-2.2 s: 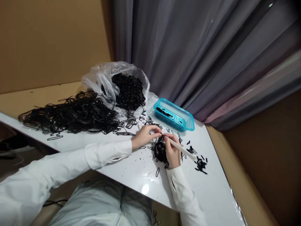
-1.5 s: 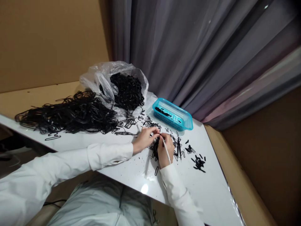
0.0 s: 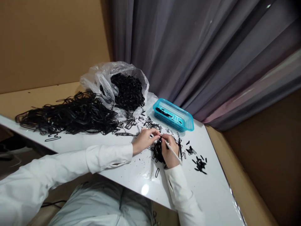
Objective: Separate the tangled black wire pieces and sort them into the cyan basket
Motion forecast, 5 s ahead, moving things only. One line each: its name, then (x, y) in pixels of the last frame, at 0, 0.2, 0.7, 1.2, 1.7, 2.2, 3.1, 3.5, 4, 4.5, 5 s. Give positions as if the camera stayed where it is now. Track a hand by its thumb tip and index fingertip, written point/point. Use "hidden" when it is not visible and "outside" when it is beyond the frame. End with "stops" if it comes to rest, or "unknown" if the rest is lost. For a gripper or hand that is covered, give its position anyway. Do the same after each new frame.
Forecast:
white-handled craft tool: (172, 151) (165, 153) (173, 140) (183, 145) (182, 146) (182, 147) (175, 148) (172, 148) (167, 151) (156, 155) (153, 155)
left hand: (160, 136)/(161, 137) (160, 136)/(161, 137) (164, 142)/(164, 144) (161, 132)/(161, 132) (161, 134)/(161, 133) (161, 132)/(162, 131) (160, 136)/(161, 134) (159, 135)/(160, 133) (158, 137)/(160, 136) (156, 137)/(159, 140) (155, 138)/(158, 142)
right hand: (160, 139)/(161, 135) (156, 140)/(158, 135) (164, 135)/(167, 131) (167, 135)/(166, 131) (165, 136)/(164, 132) (165, 136)/(164, 133) (161, 138)/(161, 135) (164, 137)/(162, 136) (162, 138)/(159, 138) (157, 139)/(155, 137) (158, 139)/(154, 139)

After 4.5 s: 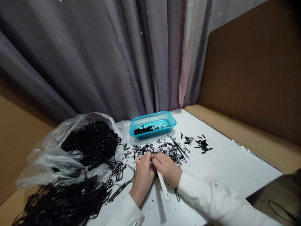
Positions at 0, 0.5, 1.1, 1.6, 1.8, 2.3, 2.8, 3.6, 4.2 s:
white-handled craft tool: (162, 181) (160, 184) (169, 159) (168, 160) (171, 154) (163, 155) (165, 154) (161, 157) (169, 150)
left hand: (150, 163)/(154, 163) (151, 165)/(155, 166) (152, 159)/(153, 162) (153, 161)/(154, 165) (154, 158)/(154, 160) (154, 156)/(155, 158) (156, 159)/(156, 158) (156, 162)/(156, 165) (149, 154)/(150, 156)
right hand: (153, 164)/(150, 165) (153, 164)/(150, 167) (156, 157)/(155, 159) (155, 157)/(155, 154) (155, 154)/(156, 153) (153, 156)/(153, 156) (153, 158)/(153, 156) (151, 162)/(152, 160) (155, 152)/(154, 151)

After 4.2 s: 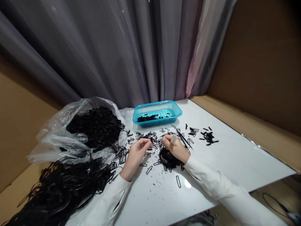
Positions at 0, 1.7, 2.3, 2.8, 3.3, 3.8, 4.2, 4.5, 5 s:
white-handled craft tool: (173, 139) hidden (179, 135) (181, 135) (173, 136) (176, 135) (177, 136) (178, 137) (178, 145)
small black wire loop: (151, 142) (156, 147) (155, 146) (154, 146) (154, 146) stops
left hand: (152, 142)/(153, 144) (156, 144)/(158, 149) (168, 157)/(167, 155) (155, 143)/(155, 143) (154, 143)/(153, 144) (158, 146)/(155, 144) (158, 147)/(154, 144) (156, 146)/(152, 143) (156, 147)/(151, 146)

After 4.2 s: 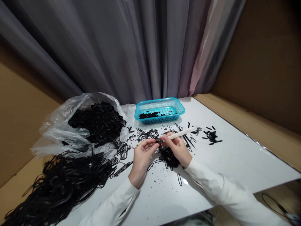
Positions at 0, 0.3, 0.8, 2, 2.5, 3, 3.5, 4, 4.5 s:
white-handled craft tool: (180, 134) (181, 135) (181, 143) (193, 140) (182, 139) (181, 140) stops
left hand: (159, 144)/(156, 141) (158, 143)/(154, 140) (158, 144)/(153, 143) (156, 141)/(155, 137) (160, 144)/(158, 142) (161, 145)/(158, 144) (161, 144)/(160, 146) stops
right hand: (164, 137)/(162, 140) (163, 138)/(161, 140) (160, 143)/(163, 146) (172, 133)/(172, 136) (162, 139)/(161, 142) stops

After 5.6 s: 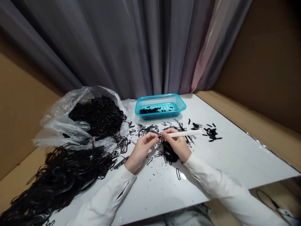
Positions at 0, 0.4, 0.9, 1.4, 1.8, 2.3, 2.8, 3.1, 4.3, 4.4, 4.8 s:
white-handled craft tool: (183, 134) (182, 133) (182, 133) (181, 137) (182, 143) (182, 137) (174, 139) (173, 142) (175, 148) stops
small tangled black wire clump: (170, 152) (170, 152) (170, 152) (170, 152) (170, 152) (169, 151) (163, 156) stops
small black wire loop: (159, 136) (160, 137) (158, 136) (158, 136) (158, 135) (152, 133) (157, 135) (157, 137) (154, 139) stops
left hand: (160, 138)/(160, 139) (161, 139)/(162, 140) (159, 136)/(157, 134) (158, 137)/(161, 136) (157, 137)/(160, 138) (151, 131)/(153, 132) (156, 137)/(159, 136) (159, 139)/(159, 139) stops
right hand: (163, 133)/(164, 136) (162, 134)/(163, 137) (162, 134)/(163, 137) (162, 136)/(162, 139) (163, 137)/(162, 140) (165, 133)/(166, 137) (160, 136)/(160, 138) (160, 138)/(164, 143) (158, 141)/(158, 140) stops

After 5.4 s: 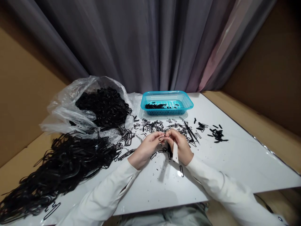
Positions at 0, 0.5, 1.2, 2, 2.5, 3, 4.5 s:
white-handled craft tool: (175, 151) (175, 152) (177, 156) (178, 149) (178, 150) (180, 151) (185, 126)
small tangled black wire clump: (169, 151) (169, 151) (169, 151) (169, 151) (169, 151) (169, 151) (176, 144)
small black wire loop: (163, 137) (163, 137) (161, 138) (164, 132) (165, 134) (166, 134) (160, 130)
left hand: (168, 137)/(169, 138) (169, 137)/(169, 137) (166, 138)/(166, 138) (166, 133)/(165, 134) (166, 136)/(165, 136) (168, 137)/(167, 136) (159, 127)/(160, 128)
right hand: (165, 136)/(167, 140) (166, 137)/(167, 141) (165, 138)/(166, 144) (165, 138)/(164, 134) (167, 139)/(166, 138) (169, 140)/(167, 140) (177, 124)/(177, 123)

